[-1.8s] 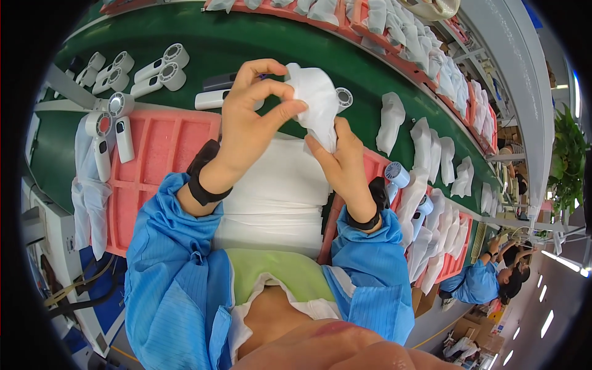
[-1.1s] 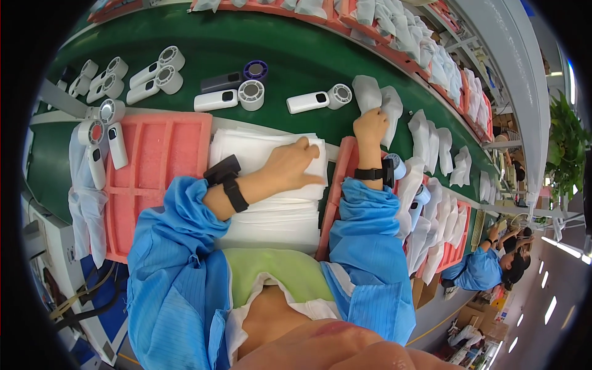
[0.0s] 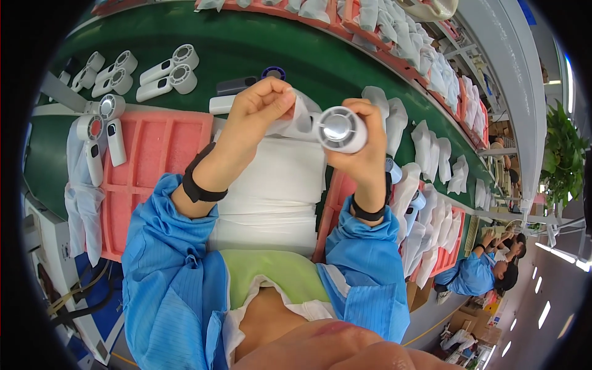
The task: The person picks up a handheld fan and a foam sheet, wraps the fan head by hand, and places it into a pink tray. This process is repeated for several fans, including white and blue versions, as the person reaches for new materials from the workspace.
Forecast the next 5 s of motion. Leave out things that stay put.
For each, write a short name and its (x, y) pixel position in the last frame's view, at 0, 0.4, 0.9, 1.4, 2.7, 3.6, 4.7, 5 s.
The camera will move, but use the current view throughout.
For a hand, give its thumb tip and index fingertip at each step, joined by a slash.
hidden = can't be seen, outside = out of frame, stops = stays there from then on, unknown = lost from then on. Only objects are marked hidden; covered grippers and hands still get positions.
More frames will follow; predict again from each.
white handheld fan: (337, 129) (315, 116) (319, 117) (298, 123) (343, 90) (376, 114) stops
white foam sleeve: (296, 117) (299, 100) (317, 113) (297, 116) (343, 90) (376, 114) stops
white handheld fan: (224, 105) (224, 105) (224, 105) (224, 105) (224, 105) (379, 141) (334, 119) (298, 114)
white foam sleeve: hidden hidden hidden hidden (249, 149) (283, 159) (323, 112) (296, 102)
left hand: (296, 98)/(298, 102) (310, 137)/(319, 124) (303, 146)/(336, 114) (307, 149)/(322, 112) (316, 144)/(310, 132) (308, 139)/(305, 138) (312, 148)/(329, 127) (307, 140)/(318, 104)
right hand: (327, 144)/(346, 110) (303, 131)/(325, 95) (300, 134)/(327, 100) (297, 155)/(304, 107) (332, 112)/(345, 104) (387, 150)/(403, 122) (308, 129)/(336, 97) (299, 139)/(321, 101)

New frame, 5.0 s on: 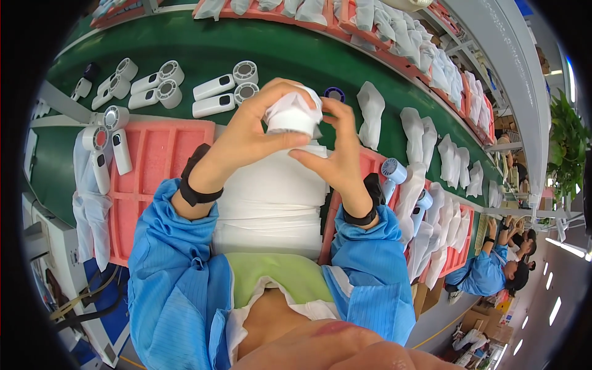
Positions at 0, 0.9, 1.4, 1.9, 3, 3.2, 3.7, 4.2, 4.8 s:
white handheld fan: (293, 118) (300, 88) (326, 93) stops
white foam sleeve: (293, 107) (300, 91) (326, 92) stops
dark blue handheld fan: (332, 95) (332, 95) (331, 108) (383, 124) (325, 131) (319, 134) (317, 122) (390, 140) (424, 202)
white foam sleeve: hidden (272, 164) (264, 156) (288, 171) (319, 117) (316, 111) (307, 108) (384, 134) (424, 202)
left hand: (304, 144)/(312, 107) (276, 89)/(272, 81) (321, 180)/(317, 170) (314, 154)/(310, 150) (315, 144)/(324, 100) (319, 152)/(324, 98) (305, 138)/(301, 117) (298, 131)/(294, 124) (310, 183)/(307, 172)
right hand: (298, 144)/(317, 105) (295, 112)/(307, 100) (348, 112)/(353, 97) (388, 136)/(403, 110) (309, 140)/(339, 94) (305, 158)/(321, 103) (311, 131)/(325, 113) (367, 158)/(385, 147) (426, 180)/(440, 178)

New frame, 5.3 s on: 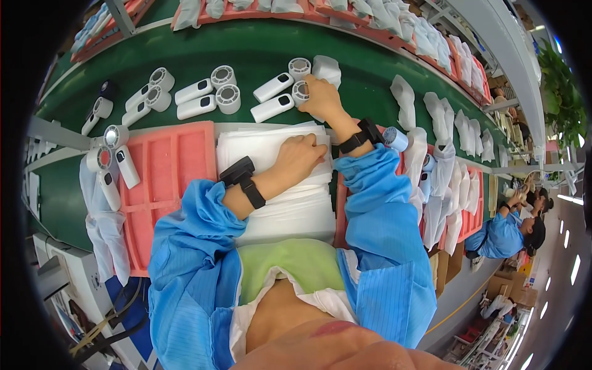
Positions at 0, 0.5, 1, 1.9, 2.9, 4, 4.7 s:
white handheld fan: (281, 103) (343, 79) (263, 90) (265, 89) (265, 67) stops
white foam sleeve: (265, 148) (276, 144) (261, 89) (278, 85) (264, 65) stops
white handheld fan: (281, 80) (281, 80) (281, 80) (281, 80) (296, 90) (297, 104) (282, 90)
white foam sleeve: hidden hidden hidden (253, 145) (248, 146) (266, 101) (267, 90)
left hand: (320, 160)/(317, 155) (296, 120)/(293, 120) (250, 78)/(258, 81) (270, 104)/(259, 67) (301, 152)/(295, 145) (263, 95)/(264, 97) (277, 124)/(283, 111)
right hand: (302, 107)/(305, 84) (383, 96)/(401, 67) (293, 113)/(283, 71) (276, 120)/(281, 86) (301, 75)/(305, 61) (299, 121)/(308, 79) (282, 109)/(285, 68)

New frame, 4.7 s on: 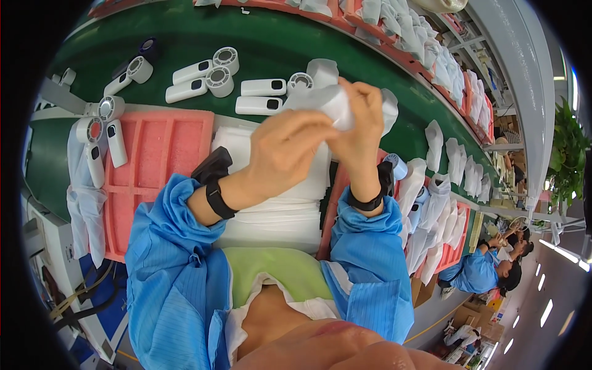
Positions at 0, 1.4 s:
white handheld fan: (337, 108) (309, 99)
left hand: (317, 142)/(331, 131) (281, 80)/(274, 74)
right hand: (318, 124)/(337, 83) (318, 120)/(327, 105)

